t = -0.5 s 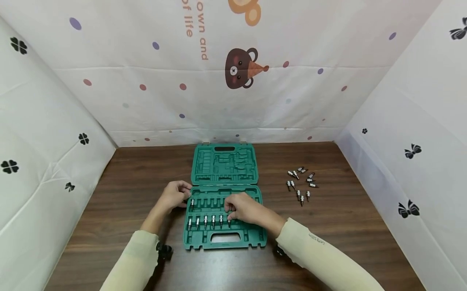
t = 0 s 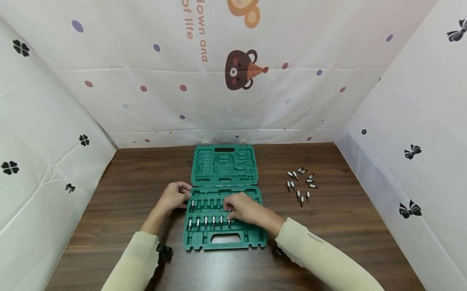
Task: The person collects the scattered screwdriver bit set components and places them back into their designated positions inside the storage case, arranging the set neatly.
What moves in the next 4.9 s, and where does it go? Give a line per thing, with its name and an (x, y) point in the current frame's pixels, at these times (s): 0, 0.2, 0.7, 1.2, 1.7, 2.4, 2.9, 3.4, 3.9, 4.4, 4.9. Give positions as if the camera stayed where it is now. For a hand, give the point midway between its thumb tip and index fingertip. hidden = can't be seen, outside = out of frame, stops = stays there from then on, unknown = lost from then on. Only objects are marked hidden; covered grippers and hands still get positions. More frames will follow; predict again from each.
silver bit socket: (308, 196) (308, 196) (308, 196) hidden hidden (307, 195) (307, 194) (302, 192) (291, 190) (276, 196) (261, 201)
right hand: (226, 218) (227, 217) (249, 201) (278, 189) (300, 187) (308, 195) (309, 195) (305, 192) (293, 193) (278, 197) (263, 202)

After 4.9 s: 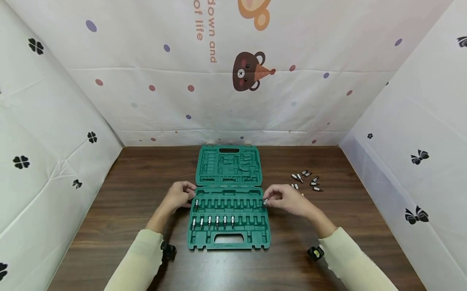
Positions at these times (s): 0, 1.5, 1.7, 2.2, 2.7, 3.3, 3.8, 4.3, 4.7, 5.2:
silver bit socket: (266, 202) (241, 218) stops
right hand: (267, 203) (241, 224) (240, 224) (238, 219) (238, 219) (238, 218) (239, 217) (259, 203) (275, 196) (294, 194)

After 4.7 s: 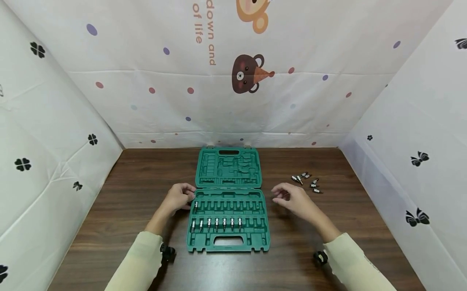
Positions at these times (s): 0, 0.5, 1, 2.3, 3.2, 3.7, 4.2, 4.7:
silver bit socket: (306, 204) (306, 203) (306, 203) (309, 201) (290, 193) (272, 195) (260, 204) (249, 215)
right hand: (274, 198) (294, 196) (304, 202) (311, 204) (291, 194) (274, 198) (260, 207) (250, 219)

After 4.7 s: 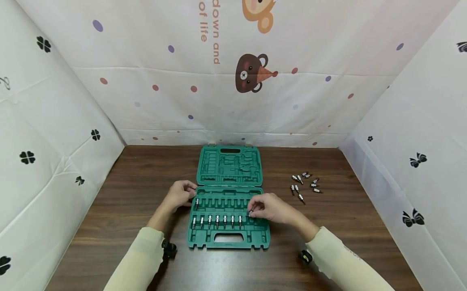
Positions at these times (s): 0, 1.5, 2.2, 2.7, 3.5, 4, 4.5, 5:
right hand: (251, 216) (246, 219) (246, 219) (246, 218) (265, 201) (285, 191) (297, 190) (301, 197)

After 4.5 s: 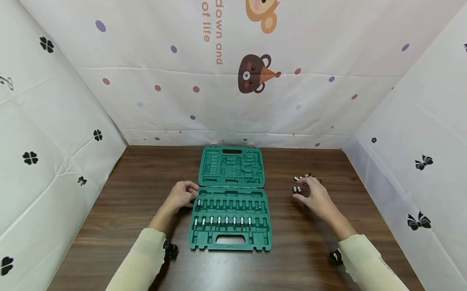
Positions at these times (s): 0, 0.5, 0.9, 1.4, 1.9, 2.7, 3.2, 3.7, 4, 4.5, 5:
silver bit socket: (303, 199) (303, 198) (303, 198) (303, 198) (298, 194) (279, 200) (268, 204) (262, 213) (259, 218) (257, 221) (257, 222)
right hand: (299, 191) (303, 198) (305, 200) (306, 201) (301, 196) (280, 202) (269, 208) (262, 218) (261, 222) (258, 224) (256, 221)

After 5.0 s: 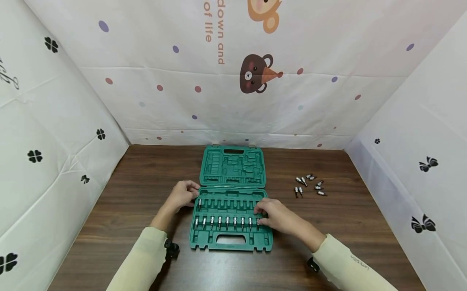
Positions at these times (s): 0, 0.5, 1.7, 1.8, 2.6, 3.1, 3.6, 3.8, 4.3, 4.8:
right hand: (257, 221) (258, 222) (257, 222) (257, 222) (283, 202) (305, 192) (319, 192) (321, 194) (323, 196) (324, 196)

